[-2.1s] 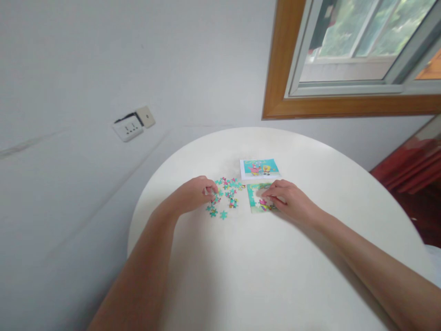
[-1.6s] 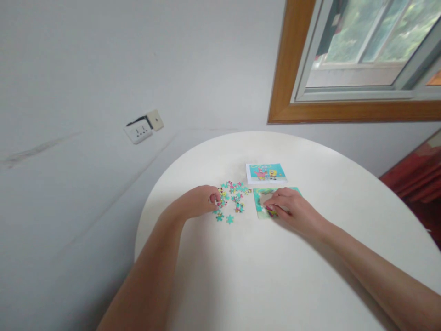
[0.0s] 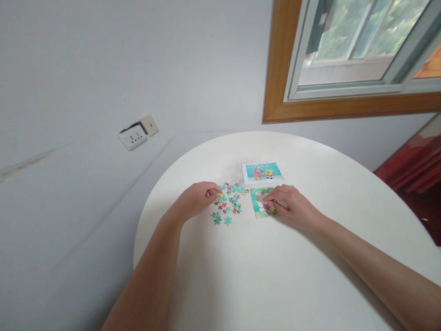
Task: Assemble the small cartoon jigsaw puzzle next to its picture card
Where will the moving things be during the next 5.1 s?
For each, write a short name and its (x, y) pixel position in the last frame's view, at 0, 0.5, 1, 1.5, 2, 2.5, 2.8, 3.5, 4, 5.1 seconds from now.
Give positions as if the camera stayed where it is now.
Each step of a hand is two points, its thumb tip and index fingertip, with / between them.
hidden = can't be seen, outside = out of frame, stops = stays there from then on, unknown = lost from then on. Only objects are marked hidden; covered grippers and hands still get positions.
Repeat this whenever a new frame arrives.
pink jigsaw piece: hidden hidden hidden (224, 201) (226, 198) (261, 193) (268, 196) (270, 203) (269, 203) (267, 206)
left hand: (218, 195)/(220, 197) (217, 200)/(220, 196) (216, 208)/(217, 207) (214, 209)/(216, 208) (218, 204)/(218, 209) (259, 197)/(257, 200) (262, 203)/(264, 203) (266, 214)/(269, 208) (267, 214)/(270, 208) (232, 183)/(234, 180)
right hand: (272, 202)/(263, 203) (273, 201)/(263, 202) (262, 203)/(252, 203) (229, 204)/(225, 206) (230, 204)/(225, 204) (263, 191)/(265, 195) (273, 196)/(272, 200) (274, 200)/(273, 202) (272, 201)/(272, 198) (275, 203)/(274, 204)

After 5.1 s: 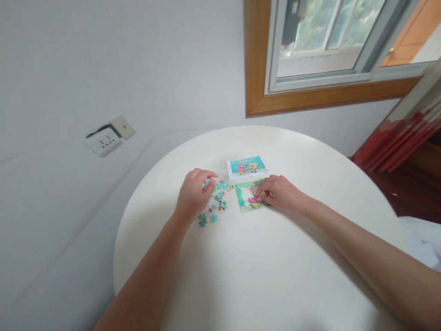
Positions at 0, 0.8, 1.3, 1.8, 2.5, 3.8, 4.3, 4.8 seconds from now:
left hand: (214, 181)/(217, 178) (195, 192)/(197, 190) (208, 186)/(209, 182) (207, 187)/(210, 184) (204, 184)/(206, 185) (199, 186)/(206, 184) (208, 191)/(211, 189) (209, 185)/(210, 185)
right hand: (258, 197)/(258, 198) (256, 197)/(256, 200) (258, 195)/(256, 200) (259, 192)/(257, 198) (253, 190)/(249, 193) (220, 185)/(216, 186) stops

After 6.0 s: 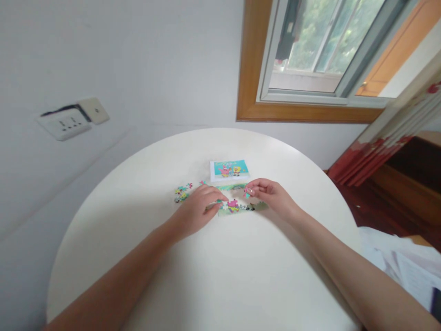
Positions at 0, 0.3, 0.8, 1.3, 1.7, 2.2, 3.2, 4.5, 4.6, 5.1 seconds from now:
left hand: (220, 203)/(228, 202) (221, 206)/(230, 203) (225, 212)/(232, 203) (225, 213)/(231, 203) (223, 210)/(226, 202) (221, 207)/(224, 202) (218, 203)/(223, 201) (226, 211)/(233, 203) stops
right hand: (249, 192)/(247, 190) (248, 193)/(243, 193) (248, 195)/(242, 194) (248, 195)/(242, 193) (248, 196)/(242, 194) (249, 195)/(242, 192) (248, 194)/(244, 192) (246, 196)/(238, 195) stops

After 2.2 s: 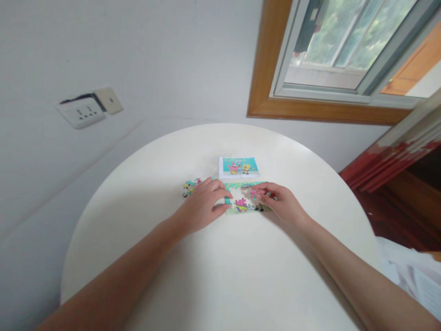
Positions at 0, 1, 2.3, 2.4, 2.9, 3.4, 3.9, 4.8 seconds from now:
left hand: (228, 204)/(231, 200) (226, 201)/(230, 199) (233, 209)/(241, 202) (234, 210)/(240, 202) (233, 209)/(237, 202) stops

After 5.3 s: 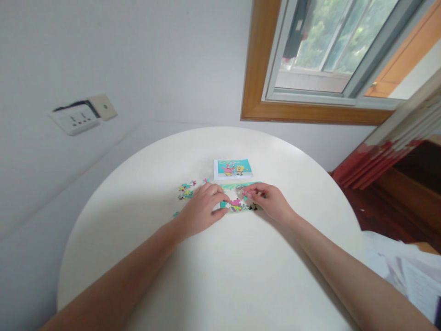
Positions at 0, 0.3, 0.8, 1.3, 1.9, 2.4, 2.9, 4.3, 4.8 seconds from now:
pink and turquoise jigsaw piece: (245, 197) (245, 197) (245, 196) (248, 197) (248, 196) (239, 199) (233, 197) (235, 197) (230, 194)
left hand: (227, 209)/(231, 202) (226, 209)/(230, 203) (226, 208)/(231, 203) (226, 205)/(230, 201) (225, 203)/(232, 197) (223, 211)/(225, 202) (219, 204)/(223, 200) (219, 207)/(227, 200) (222, 198)/(227, 194)
right hand: (250, 195)/(243, 192) (250, 195)/(243, 193) (249, 193)/(243, 192) (251, 194)/(245, 190) (250, 195)/(243, 192) (244, 201)/(238, 199) (233, 196)/(230, 194) (235, 196)/(231, 196) (232, 197)/(226, 196)

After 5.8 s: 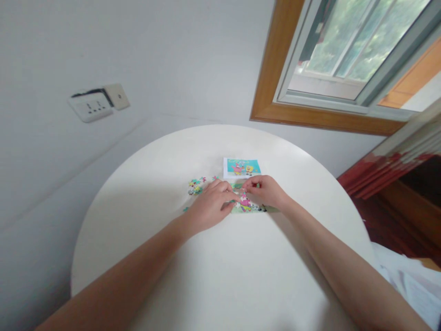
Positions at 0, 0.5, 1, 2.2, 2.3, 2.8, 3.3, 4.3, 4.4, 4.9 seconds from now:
pink and turquoise jigsaw piece: (243, 193) (242, 195) (241, 195) (243, 196) (242, 196) (241, 194) (251, 185) (242, 196) (240, 196) (217, 196)
left hand: (234, 203)/(241, 202) (234, 206)/(244, 206) (234, 206)/(245, 205) (226, 199)/(238, 201) (228, 202)/(242, 205) (228, 203)/(242, 206) (229, 198)/(241, 198) (200, 185)/(197, 189) (198, 188)/(196, 192) (191, 182)/(192, 186)
right hand: (246, 188)/(243, 192) (243, 191)/(241, 194) (243, 191)/(238, 194) (244, 196)/(242, 192) (244, 196)/(242, 192) (244, 193)/(241, 193) (251, 182)/(249, 183) (245, 193)/(240, 195) (245, 195)/(238, 197) (223, 197)/(216, 199)

